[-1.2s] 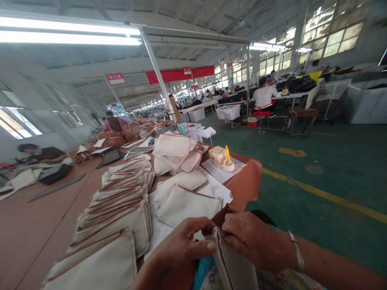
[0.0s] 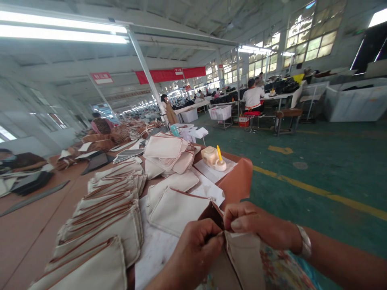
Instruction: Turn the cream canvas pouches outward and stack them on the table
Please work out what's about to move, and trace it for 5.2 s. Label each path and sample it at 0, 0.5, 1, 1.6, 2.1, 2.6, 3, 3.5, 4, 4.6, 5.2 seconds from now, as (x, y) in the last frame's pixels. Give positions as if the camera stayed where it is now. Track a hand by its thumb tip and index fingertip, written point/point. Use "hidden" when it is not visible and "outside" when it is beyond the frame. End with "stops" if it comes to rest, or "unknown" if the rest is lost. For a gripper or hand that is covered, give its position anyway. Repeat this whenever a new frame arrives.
cream canvas pouch with brown trim: (235, 258) (236, 264) (234, 269) (240, 271) (238, 269) (251, 256) (228, 261) (231, 269) (240, 270) (240, 276) (238, 282)
left hand: (221, 242)/(220, 250) (222, 249)/(222, 253) (229, 241)/(227, 262) (232, 251)/(226, 265) (239, 256)/(227, 268) (216, 252)/(196, 254) (194, 267)/(190, 267) (229, 279)/(222, 259) (233, 264)/(226, 265) (222, 258)/(219, 268) (230, 262)/(232, 269)
right hand: (235, 237)/(230, 234) (235, 243)/(229, 245) (242, 256)/(237, 259) (232, 250)/(241, 255) (237, 250)/(245, 255) (233, 209)/(233, 210) (234, 233)/(239, 234) (226, 252)/(223, 242) (225, 237)/(234, 246) (226, 260)/(229, 245) (242, 262)/(238, 269)

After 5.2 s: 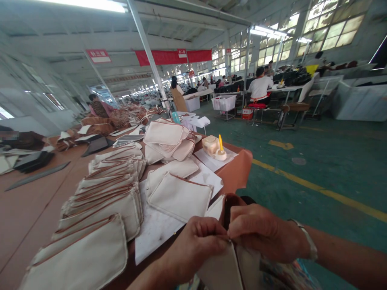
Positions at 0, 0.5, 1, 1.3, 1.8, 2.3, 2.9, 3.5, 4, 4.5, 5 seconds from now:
cream canvas pouch with brown trim: (230, 259) (238, 258) (232, 262) (232, 251) (189, 201) (165, 131) stops
cream canvas pouch with brown trim: (179, 197) (179, 197) (179, 197) (179, 197) (179, 197) (184, 202) (203, 208) (220, 250) (232, 256) (235, 256) (237, 259)
left hand: (227, 242)/(227, 248) (234, 248)/(227, 258) (216, 232)/(227, 257) (229, 239)/(218, 249) unknown
right hand: (239, 243)/(234, 249) (241, 222)/(237, 236) (241, 244)/(250, 252) (229, 238)/(238, 242) (170, 176)/(170, 179) unknown

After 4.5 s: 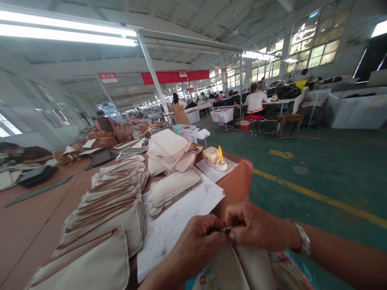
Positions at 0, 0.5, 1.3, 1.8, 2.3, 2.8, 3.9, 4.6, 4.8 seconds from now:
cream canvas pouch with brown trim: (239, 262) (241, 266) (255, 276) (253, 274) (239, 261) (245, 254) (228, 266) (232, 271) (232, 273)
left hand: (224, 238)/(227, 241) (228, 241)/(225, 251) (240, 255)/(233, 269) (246, 253)/(239, 268) (214, 256)/(206, 263) (194, 268)/(190, 256) (222, 254)/(219, 257) (226, 259)/(220, 257) (220, 259)/(221, 258)
right hand: (231, 239)/(233, 236) (237, 236)/(231, 236) (247, 233)/(247, 248) (246, 243)/(250, 253) (246, 230)/(251, 237) (242, 220)/(250, 220) (234, 255)/(232, 257) (227, 252)/(232, 252) (230, 250)/(231, 251)

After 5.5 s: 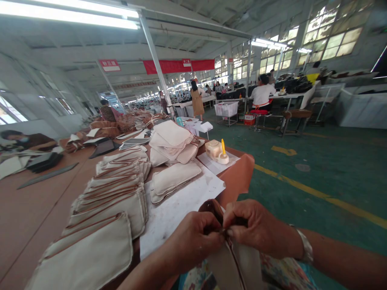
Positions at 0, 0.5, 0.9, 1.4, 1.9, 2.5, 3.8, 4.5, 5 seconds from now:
cream canvas pouch with brown trim: (233, 258) (231, 263) (242, 259) (238, 264) (235, 265) (232, 259) (166, 132) stops
cream canvas pouch with brown trim: (176, 177) (176, 177) (176, 177) (176, 177) (176, 177) (176, 177) (173, 174) (183, 187) (183, 190)
cream canvas pouch with brown trim: hidden hidden hidden hidden hidden hidden (155, 197) (157, 213) hidden
left hand: (221, 241)/(220, 244) (231, 237)/(225, 249) (224, 250)/(223, 260) (233, 244)/(226, 256) (220, 252)/(225, 251) (225, 247)/(223, 249) (182, 184)/(181, 178) (182, 204)/(186, 206) (194, 176)/(192, 172)
right hand: (232, 233)/(227, 235) (239, 251)/(230, 249) (236, 225)/(238, 240) (238, 243)/(241, 249) (235, 251)/(234, 255) (228, 244)/(226, 240) (178, 148)/(180, 148) (210, 174)/(204, 185) (215, 185)/(214, 185)

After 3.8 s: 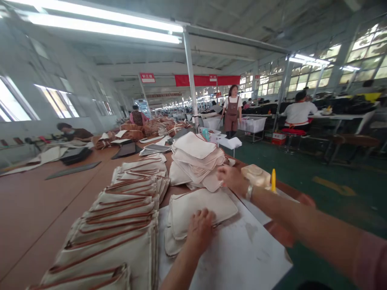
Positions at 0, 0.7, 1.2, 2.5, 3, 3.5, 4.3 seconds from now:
cream canvas pouch with brown trim: (203, 209) (220, 243) (218, 246) hidden (192, 251) (183, 258) hidden
cream canvas pouch with brown trim: hidden hidden hidden hidden (224, 228) (214, 229) (236, 267)
cream canvas pouch with brown trim: (174, 243) outside hidden hidden hidden (190, 274) (190, 274)
left hand: (214, 228)/(213, 217) (221, 284)/(227, 286) (237, 224)/(232, 214) unknown
right hand: (216, 173)/(217, 173) (270, 232)/(257, 249) (276, 253)/(272, 250) unknown

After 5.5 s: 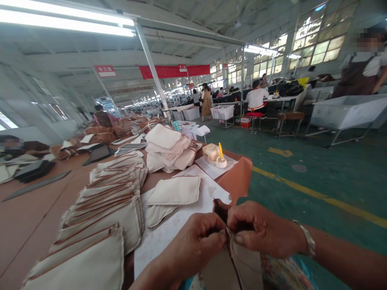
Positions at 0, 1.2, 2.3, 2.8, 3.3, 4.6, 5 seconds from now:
cream canvas pouch with brown trim: (233, 262) (243, 275) (256, 275) (249, 274) (254, 274) (257, 275) (265, 278)
left hand: (225, 241)/(225, 246) (227, 249)/(229, 255) (237, 252)/(238, 264) (217, 249)/(219, 249) (220, 247)/(226, 255) (236, 244)/(232, 262) (246, 246)/(238, 261)
right hand: (239, 240)/(238, 239) (240, 239)/(237, 247) (247, 249)/(250, 255) (241, 244)/(240, 254) (237, 247)/(236, 256) (252, 252)/(253, 254) (257, 257)/(260, 258)

